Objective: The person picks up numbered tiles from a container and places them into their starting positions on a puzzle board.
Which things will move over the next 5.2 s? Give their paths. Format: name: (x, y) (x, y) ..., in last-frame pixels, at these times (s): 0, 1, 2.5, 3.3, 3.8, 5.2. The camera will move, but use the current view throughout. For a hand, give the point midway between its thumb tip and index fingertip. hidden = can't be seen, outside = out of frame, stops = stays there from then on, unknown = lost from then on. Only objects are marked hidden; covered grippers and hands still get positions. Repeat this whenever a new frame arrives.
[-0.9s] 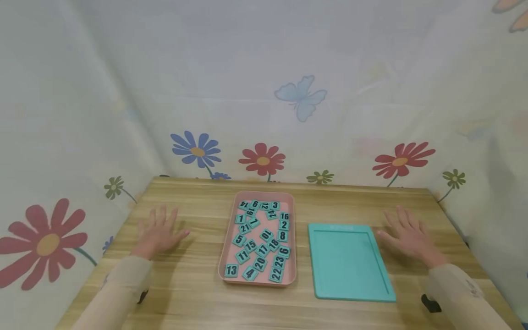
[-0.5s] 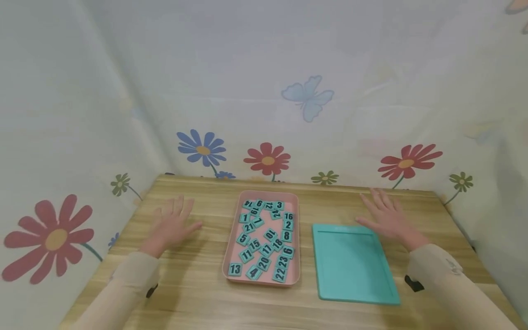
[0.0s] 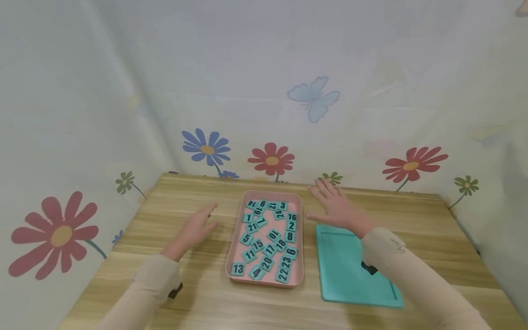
teal tile numbered 1: (248, 218) (248, 218) (250, 213) (283, 202) (308, 201) (328, 233)
left hand: (215, 211) (231, 225) stops
right hand: (302, 200) (244, 210) (244, 215) (276, 202) (301, 200) (322, 231)

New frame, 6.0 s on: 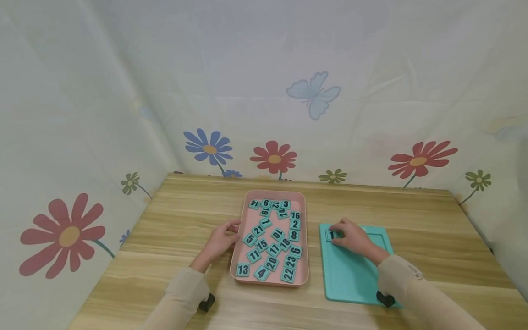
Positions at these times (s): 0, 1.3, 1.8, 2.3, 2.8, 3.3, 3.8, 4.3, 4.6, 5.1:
teal tile numbered 2: (295, 224) (295, 224) (295, 224) (295, 225) (294, 227) (292, 226) (299, 220) (322, 221) (336, 224) (344, 233)
right hand: (324, 233) (293, 216) (287, 220) (287, 223) (287, 226) (286, 225) (291, 219) (314, 220) (329, 223) (336, 230)

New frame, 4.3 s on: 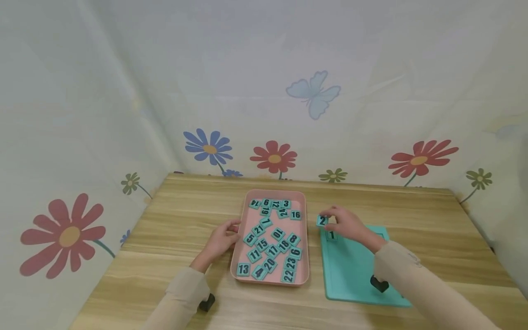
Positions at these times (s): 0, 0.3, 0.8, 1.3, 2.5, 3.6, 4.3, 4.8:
teal tile numbered 2: (323, 221) (337, 223) (344, 232) stops
right hand: (314, 220) (329, 223) (337, 230) (337, 232) (334, 231) (326, 224) (303, 226) (285, 228)

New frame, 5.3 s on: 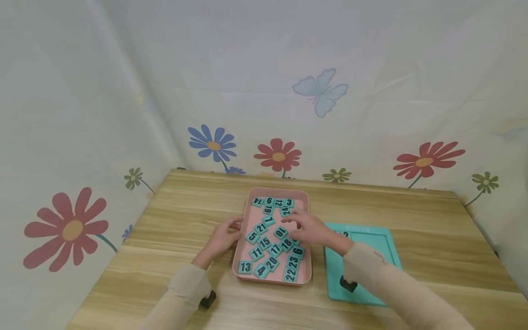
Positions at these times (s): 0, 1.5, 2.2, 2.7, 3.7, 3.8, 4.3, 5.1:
teal tile numbered 3: (289, 203) (289, 203) (289, 203) (289, 203) (288, 206) (289, 206) (288, 203) (309, 201)
right hand: (279, 226) (282, 201) (284, 201) (285, 203) (283, 206) (283, 206) (281, 202) (303, 200)

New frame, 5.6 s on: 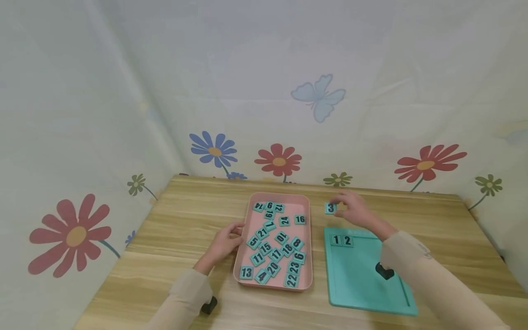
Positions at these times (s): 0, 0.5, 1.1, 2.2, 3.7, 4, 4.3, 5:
teal tile numbered 3: (330, 208) (346, 215) (362, 226) (363, 239) (359, 241) stops
right hand: (324, 207) (340, 213) (356, 223) (357, 236) (352, 238) (350, 237) (343, 229) (314, 218)

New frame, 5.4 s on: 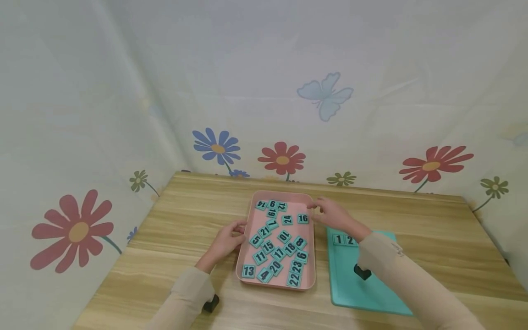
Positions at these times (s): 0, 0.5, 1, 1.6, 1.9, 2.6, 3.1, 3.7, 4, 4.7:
teal tile numbered 5: (256, 240) (256, 240) (256, 240) (256, 240) (256, 240) (255, 241) (254, 241) (254, 242) (255, 240) (268, 232)
right hand: (301, 210) (283, 203) (269, 201) (263, 206) (255, 217) (248, 235) (246, 240) (246, 241) (248, 240) (263, 231)

